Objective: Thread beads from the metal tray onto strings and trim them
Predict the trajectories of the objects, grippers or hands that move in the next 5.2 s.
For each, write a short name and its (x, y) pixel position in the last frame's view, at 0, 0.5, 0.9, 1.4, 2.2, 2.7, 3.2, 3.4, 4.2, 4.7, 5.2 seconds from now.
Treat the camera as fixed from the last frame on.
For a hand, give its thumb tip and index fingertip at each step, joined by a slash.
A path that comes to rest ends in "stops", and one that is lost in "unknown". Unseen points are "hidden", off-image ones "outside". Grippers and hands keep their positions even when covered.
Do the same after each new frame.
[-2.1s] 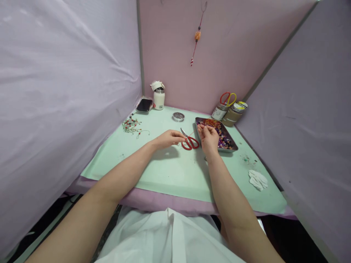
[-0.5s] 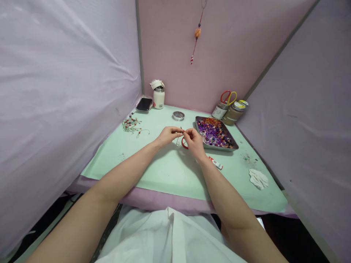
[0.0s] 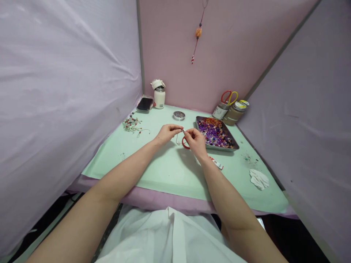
left hand: (182, 130)/(183, 128) (182, 130)/(182, 130) (182, 133)/(183, 133) (183, 134)/(183, 135) (183, 134)/(183, 135) (183, 136)/(183, 138) (181, 131)/(183, 136) (182, 130)/(182, 136) (179, 132)/(177, 133) (180, 135)/(182, 136) (182, 134)/(183, 134)
right hand: (186, 132)/(186, 135) (185, 133)/(185, 135) (185, 134)/(185, 130) (184, 134)/(185, 135) (193, 130)/(194, 132) (192, 131)/(193, 132) (191, 132)/(192, 133) (191, 131)/(192, 133) (184, 137)/(183, 139) (186, 134)/(185, 136) (184, 134)/(184, 138)

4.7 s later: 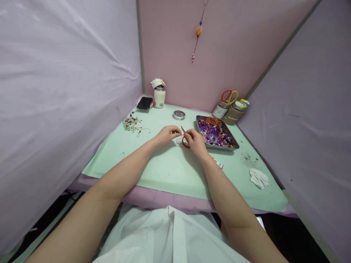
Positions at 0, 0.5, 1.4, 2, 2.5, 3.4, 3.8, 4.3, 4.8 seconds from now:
thin string with small beads: (182, 136) (182, 135) (182, 136) (182, 134) (185, 133) (178, 139) (176, 139) (175, 138) (177, 136)
right hand: (186, 134)/(185, 136) (184, 133)/(184, 137) (185, 135)/(185, 138) (185, 132)/(185, 134) (188, 131)/(189, 134) (180, 138)/(176, 138) (174, 143)/(172, 144) (169, 149)/(167, 152) (177, 140)/(178, 141)

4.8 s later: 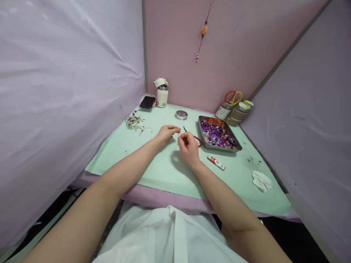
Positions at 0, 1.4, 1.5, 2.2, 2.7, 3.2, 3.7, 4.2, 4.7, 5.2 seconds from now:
thin string with small beads: (179, 136) (183, 135) (183, 135) (187, 137) (188, 139) (188, 135) (186, 134) stops
left hand: (181, 130)/(180, 130) (185, 133)/(186, 133) (185, 134)/(186, 134) (188, 141)/(189, 140) (189, 141)/(189, 141) (188, 137)/(189, 136) (187, 133)/(187, 134) (186, 133)/(187, 133) (187, 134)/(188, 134) (185, 131)/(186, 129)
right hand: (180, 139)/(180, 141) (184, 133)/(187, 132) (185, 134)/(186, 131) (207, 124)/(208, 125) (207, 124)/(208, 127) (194, 129)/(194, 131) (198, 130)/(199, 126) (189, 131)/(188, 133) (189, 133)/(189, 134) (187, 133)/(188, 134)

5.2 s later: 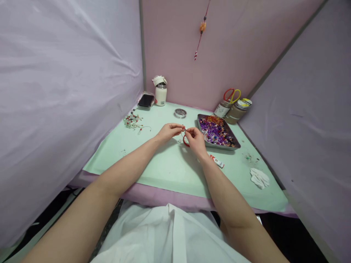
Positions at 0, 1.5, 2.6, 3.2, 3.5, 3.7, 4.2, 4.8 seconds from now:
left hand: (184, 129)/(185, 128) (185, 131)/(185, 131) (184, 131)/(184, 131) (184, 130)/(185, 133) (184, 129)/(184, 134) (185, 131)/(182, 134) (181, 129)/(177, 131) (182, 134)/(182, 136)
right hand: (186, 132)/(187, 132) (187, 131)/(186, 131) (194, 129)/(195, 131) (194, 129)/(195, 131) (194, 130)/(195, 131) (194, 130)/(194, 131) (185, 133)/(189, 132) (188, 132)/(186, 133)

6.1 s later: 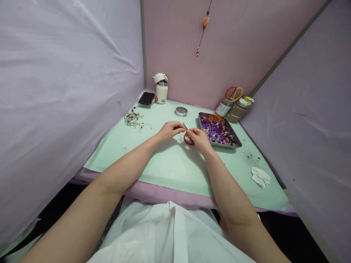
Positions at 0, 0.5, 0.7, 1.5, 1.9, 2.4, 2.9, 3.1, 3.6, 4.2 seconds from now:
thin string with small beads: (184, 133) (184, 133) (185, 133) (184, 132) (187, 132) (187, 131) (179, 135) (179, 136) (177, 137) (174, 137)
right hand: (187, 130)/(186, 134) (187, 131)/(187, 136) (187, 131)/(188, 137) (189, 128)/(188, 131) (190, 128)/(190, 129) (190, 130)/(189, 131) (184, 136)/(177, 134) (183, 136)/(177, 134) (177, 138)/(175, 140) (168, 147)/(162, 150)

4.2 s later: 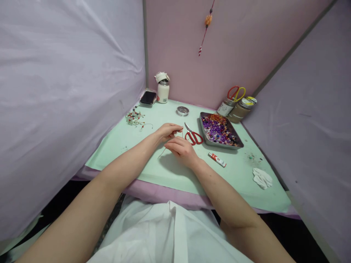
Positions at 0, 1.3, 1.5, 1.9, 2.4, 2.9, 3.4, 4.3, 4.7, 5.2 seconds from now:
thin string with small beads: (175, 137) (184, 132) (185, 131) (187, 133) (188, 134) (188, 134) (187, 133) (185, 132) (185, 130) (185, 128)
left hand: (184, 127)/(181, 130) (186, 128)/(186, 128) (187, 130)/(188, 130) (188, 133)/(188, 133) (189, 136)/(188, 136) (190, 136)/(190, 136) (189, 132)/(189, 132) (187, 130)/(189, 130) (187, 128)/(188, 126) (184, 125)/(186, 124)
right hand: (169, 147)/(164, 149) (185, 130)/(187, 129) unknown

